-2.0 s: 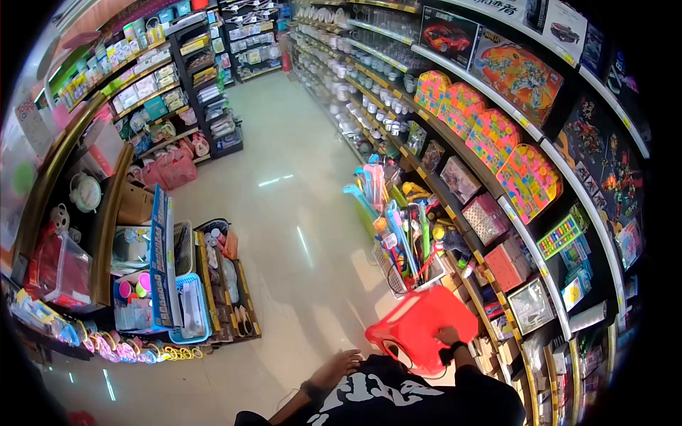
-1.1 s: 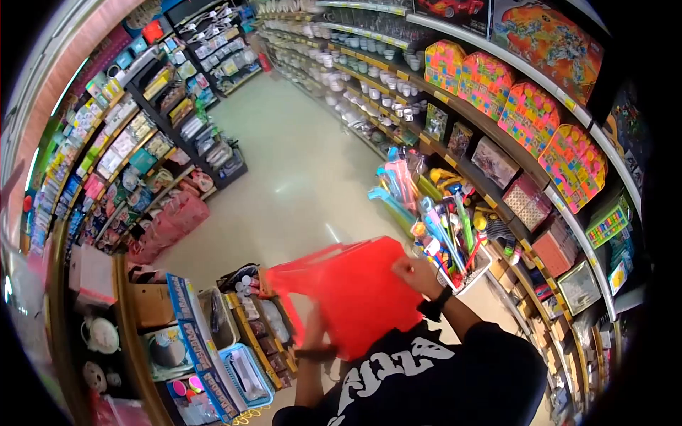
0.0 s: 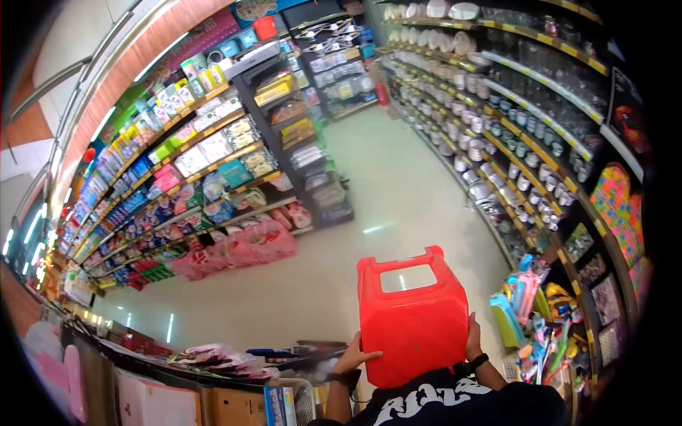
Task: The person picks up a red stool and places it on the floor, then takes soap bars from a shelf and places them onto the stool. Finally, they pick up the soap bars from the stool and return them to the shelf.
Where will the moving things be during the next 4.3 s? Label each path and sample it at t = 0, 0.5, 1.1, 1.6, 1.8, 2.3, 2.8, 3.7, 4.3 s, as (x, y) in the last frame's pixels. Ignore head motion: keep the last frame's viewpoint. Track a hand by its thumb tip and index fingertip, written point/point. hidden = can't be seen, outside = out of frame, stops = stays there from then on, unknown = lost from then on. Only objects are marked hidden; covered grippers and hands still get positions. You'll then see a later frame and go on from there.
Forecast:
red plastic stool: (412, 317) (380, 232) (368, 201) (318, 160) (296, 171) (250, 196) (218, 191) (171, 231) (159, 235)
left hand: (381, 351)/(369, 329) (365, 278)/(354, 268) (342, 238)/(340, 240) (293, 185)/(301, 186) (280, 192)/(285, 193) (250, 211)/(258, 217) (218, 206)/(218, 209) (166, 251)/(172, 255) (148, 256)/(154, 260)
right hand: (473, 314)/(454, 323) (428, 228)/(421, 236) (409, 182)/(399, 192) (368, 145)/(359, 155) (343, 150)/(338, 160) (286, 167)/(281, 178) (247, 170)/(243, 179) (191, 216)/(190, 218) (170, 218)/(170, 223)

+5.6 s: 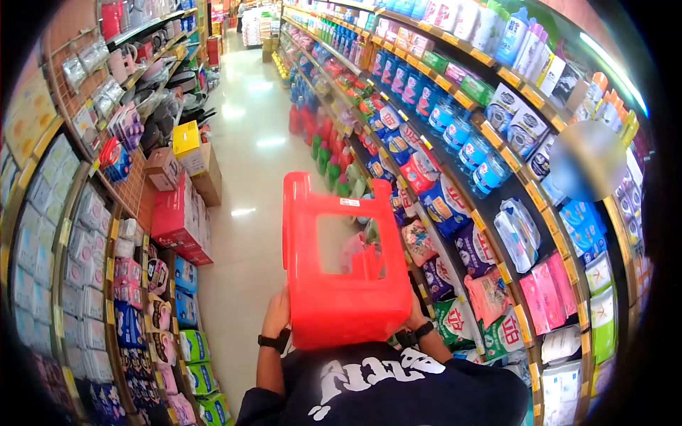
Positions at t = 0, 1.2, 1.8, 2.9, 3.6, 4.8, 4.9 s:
red plastic stool: (344, 264) (318, 149) (299, 131) (279, 103) (280, 97) (296, 141) (293, 148)
left hand: (288, 294)/(288, 290) (300, 127)/(299, 130) (283, 98)/(285, 101) (269, 87)/(270, 94) (273, 78)/(275, 84) (311, 117)/(308, 124) (306, 123)/(303, 129)
right hand: (409, 281)/(392, 280) (361, 144)/(351, 146) (332, 122)/(327, 125) (296, 85)/(298, 97) (285, 75)/(293, 86) (288, 122)/(291, 137) (286, 132)/(285, 148)

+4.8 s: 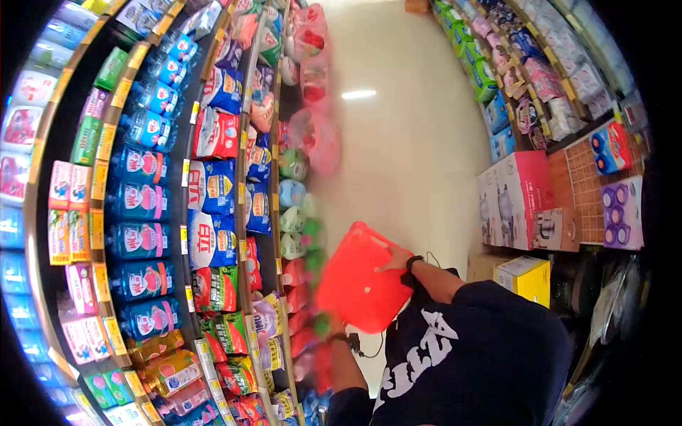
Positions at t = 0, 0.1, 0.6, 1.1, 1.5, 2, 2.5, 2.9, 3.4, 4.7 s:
red plastic stool: (362, 279) (372, 267) (373, 212) (368, 199) stops
left hand: (326, 308)/(334, 305) (339, 291)/(346, 291) (359, 220)/(354, 224) (348, 197)/(344, 202) (348, 196)/(342, 206) (358, 227)/(359, 230) (349, 305)/(358, 302) (286, 361)/(284, 352) outside outside
right hand: (377, 272)/(377, 246) (385, 254)/(390, 234) (379, 188)/(383, 170) (375, 167)/(382, 163) (367, 168)/(370, 153) (371, 175)/(373, 157) (375, 302)/(379, 302) (316, 380)/(324, 373) outside (133, 422)/(116, 414)

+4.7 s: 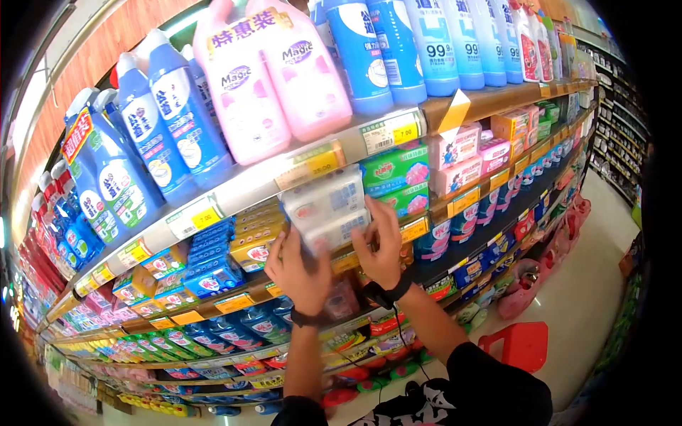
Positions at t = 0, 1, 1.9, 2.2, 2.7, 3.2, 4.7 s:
white wrapped soap bar: (323, 199) (328, 209) (395, 369) (414, 398) outside outside (562, 403)
left hand: (322, 248)/(295, 228) (321, 250)/(299, 233) (386, 407)/(340, 340) (407, 425)/(407, 387) outside outside (557, 416)/(560, 397)
right hand: (356, 231)/(370, 198) (362, 232)/(371, 200) (424, 392)/(415, 328) (432, 416)/(429, 376) outside outside (580, 397)/(576, 395)

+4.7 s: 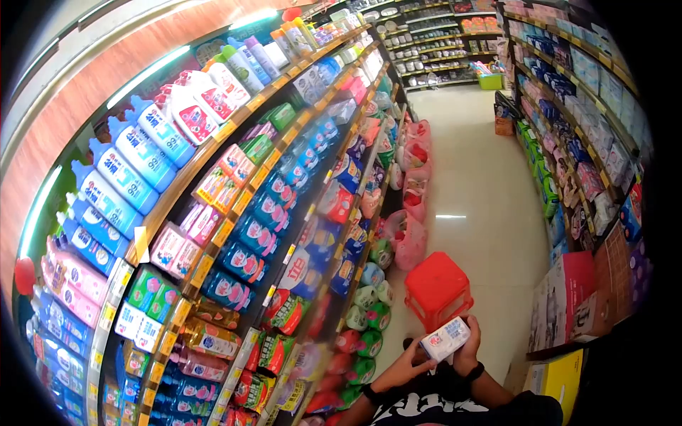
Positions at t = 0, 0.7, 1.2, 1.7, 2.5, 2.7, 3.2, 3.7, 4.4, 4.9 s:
white wrapped soap bar: (445, 339) (403, 269) (419, 281) (426, 301) (420, 273) stops
left hand: (436, 361)/(431, 338) (389, 278)/(396, 272) (414, 293)/(414, 287) (415, 305)/(417, 305) (414, 276)/(413, 279) (415, 272)/(413, 275) (419, 282)/(419, 286) (419, 287)/(422, 290) (404, 363)/(407, 358) outside/(405, 424)
right hand: (474, 316)/(462, 319) (413, 255)/(414, 249) (417, 271)/(421, 266) (428, 290)/(427, 285) (419, 264)/(424, 257) (424, 263)/(426, 255) (475, 250)/(476, 252) (446, 262)/(448, 266) (475, 298)/(476, 296) (468, 319)/(467, 318)

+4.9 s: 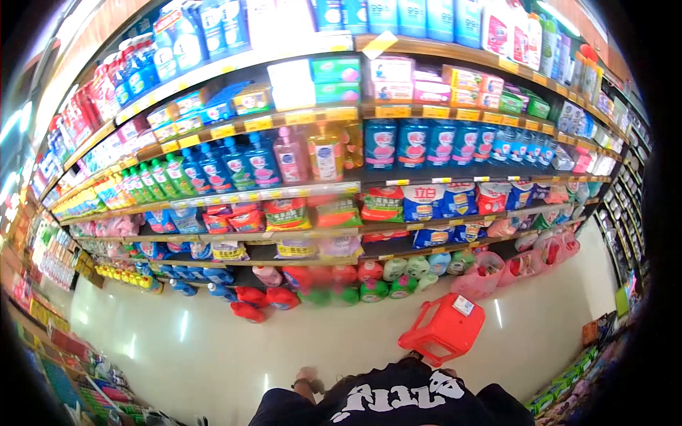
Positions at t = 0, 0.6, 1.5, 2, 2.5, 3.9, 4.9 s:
white wrapped soap bar: (294, 97) (294, 97) (294, 97) (294, 97) (294, 97) (290, 93) (456, 213)
left hand: (314, 362)/(317, 361) (308, 358)/(313, 351) (271, 203)/(276, 207) (261, 126)/(266, 125) (260, 83)/(252, 72) (265, 102)/(256, 90) (433, 194)/(434, 163)
right hand: (435, 371)/(435, 370) (419, 337)/(414, 341) (313, 230)/(308, 227) (271, 185)/(272, 175) (274, 95)/(288, 75) (285, 107)/(295, 81) (485, 232)/(497, 225)

